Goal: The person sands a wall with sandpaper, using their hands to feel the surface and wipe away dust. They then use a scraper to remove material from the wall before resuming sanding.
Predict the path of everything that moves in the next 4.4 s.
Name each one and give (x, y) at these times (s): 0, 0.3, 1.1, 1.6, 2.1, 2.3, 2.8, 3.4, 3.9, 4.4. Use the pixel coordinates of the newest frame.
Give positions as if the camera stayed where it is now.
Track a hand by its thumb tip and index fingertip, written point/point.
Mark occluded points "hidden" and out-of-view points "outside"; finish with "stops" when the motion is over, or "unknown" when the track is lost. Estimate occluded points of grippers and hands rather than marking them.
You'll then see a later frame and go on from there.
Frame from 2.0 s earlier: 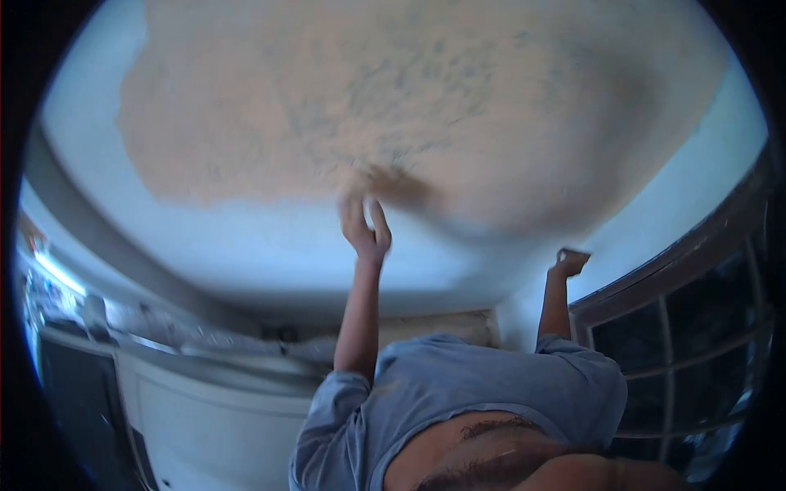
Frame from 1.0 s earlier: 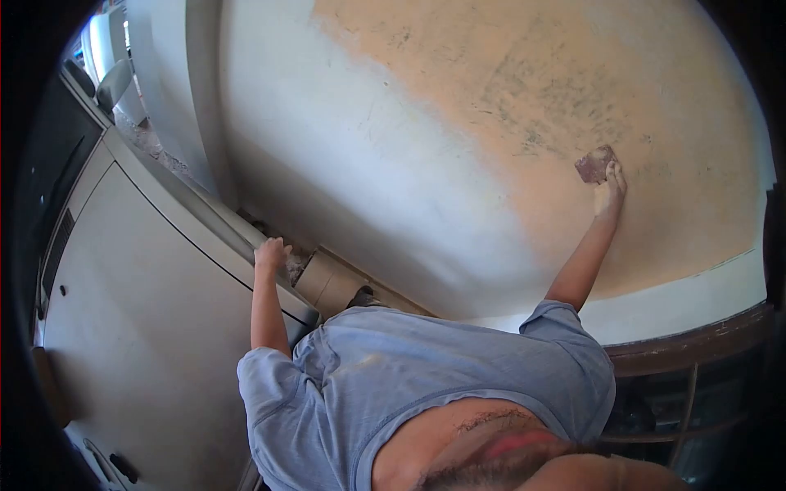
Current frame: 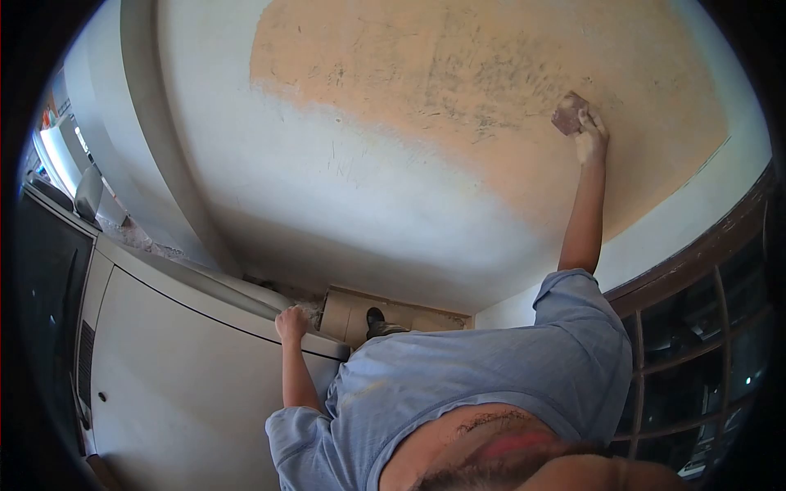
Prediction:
folded reddish-brown sandpaper: (570, 114) (544, 174) (465, 196) (535, 104) (674, 30) (661, 12) (649, 15) (636, 5) stops
left hand: (303, 310)/(299, 314) (305, 311)/(300, 315) (305, 311)/(298, 315) (302, 312)/(299, 316) (301, 312)/(298, 316) (259, 304)/(256, 303) (229, 308)/(208, 300) stops
right hand: (576, 114)/(578, 105) (559, 177)/(559, 173) (472, 204)/(471, 202) (546, 96)/(549, 92) (653, 21)/(660, 21) (643, 6)/(650, 4) (632, 6)/(641, 2) (624, 2)/(637, 0) outside outside

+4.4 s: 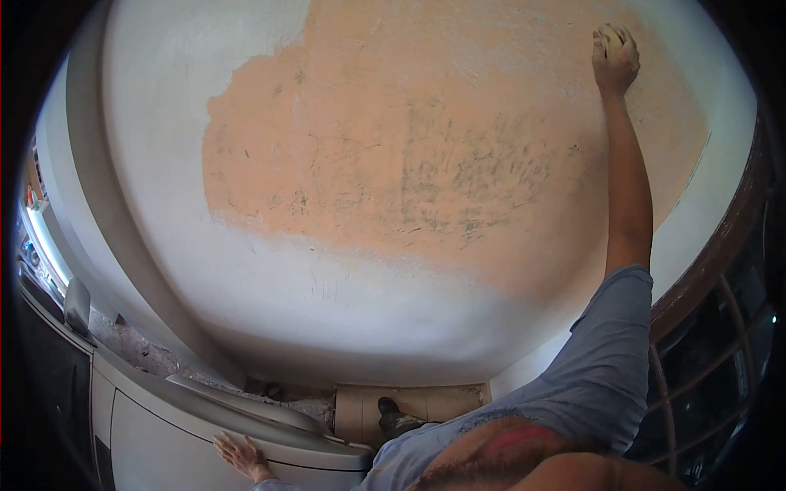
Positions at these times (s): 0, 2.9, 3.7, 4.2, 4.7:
folded reddish-brown sandpaper: (612, 41) hidden (616, 43) (622, 44) (431, 89)
right hand: (595, 33)/(613, 26) (614, 44)/(626, 30) (612, 44)/(620, 31) (614, 41)/(616, 28) (430, 97)/(415, 84)

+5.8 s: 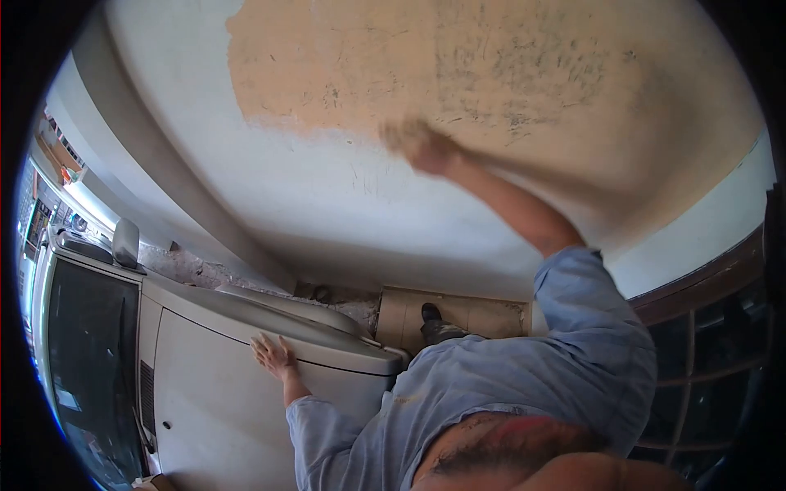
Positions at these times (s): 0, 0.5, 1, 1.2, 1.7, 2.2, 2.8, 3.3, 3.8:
folded reddish-brown sandpaper: (400, 135) (606, 150) (509, 248) (486, 260) (510, 311) (493, 286) (493, 298) (536, 197) (461, 137)
left hand: (280, 338)/(259, 334) (282, 338)/(261, 334) (288, 320)/(266, 319) (365, 240)/(338, 221) (517, 246)/(511, 247) (492, 201)/(490, 205) (508, 212)/(508, 217) (299, 243)/(270, 237) (297, 322)/(276, 319)
right hand: (408, 142)/(390, 130) (601, 161)/(599, 150) (522, 245)/(515, 247) (498, 254)/(492, 258) (517, 302)/(510, 304) (491, 282)/(490, 286) (490, 294)/(490, 298) (539, 212)/(539, 202) (473, 148)/(464, 134)

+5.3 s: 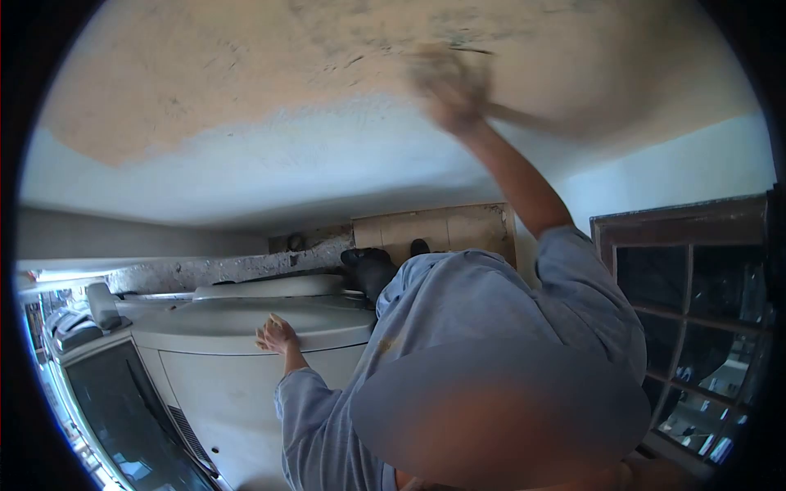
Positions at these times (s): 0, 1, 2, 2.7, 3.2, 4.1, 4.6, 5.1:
folded reddish-brown sandpaper: (447, 71) (591, 105) (413, 127) (413, 119) (437, 107) (493, 63) outside hidden
right hand: (416, 80)/(408, 62) (576, 112)/(582, 94) (444, 119)/(420, 112) (434, 113)/(422, 94) (454, 113)/(451, 93) (474, 75)/(485, 49) outside unknown

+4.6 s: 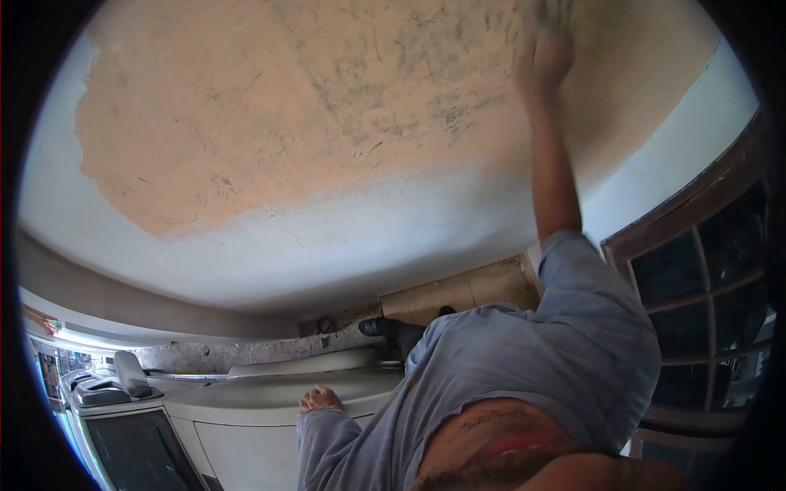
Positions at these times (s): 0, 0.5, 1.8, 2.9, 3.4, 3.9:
folded reddish-brown sandpaper: (545, 18) (614, 20) (512, 162) (562, 113) (589, 61) outside
right hand: (524, 35)/(534, 8) (605, 20)/(609, 6) (499, 173)/(501, 152) (557, 96)/(566, 72) (576, 72)/(583, 54) outside

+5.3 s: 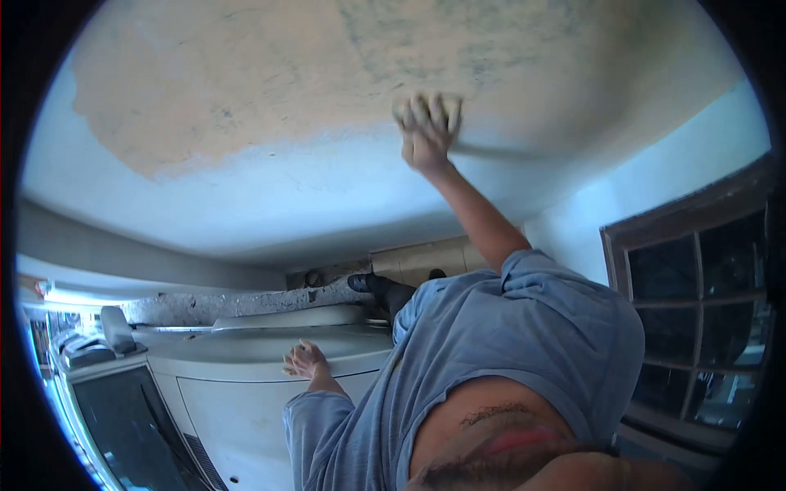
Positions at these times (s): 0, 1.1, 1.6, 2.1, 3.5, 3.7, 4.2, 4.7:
folded reddish-brown sandpaper: (426, 114) (176, 30) hidden hidden (230, 144) outside hidden hidden
right hand: (406, 114)/(403, 91) (183, 58)/(157, 49) unknown

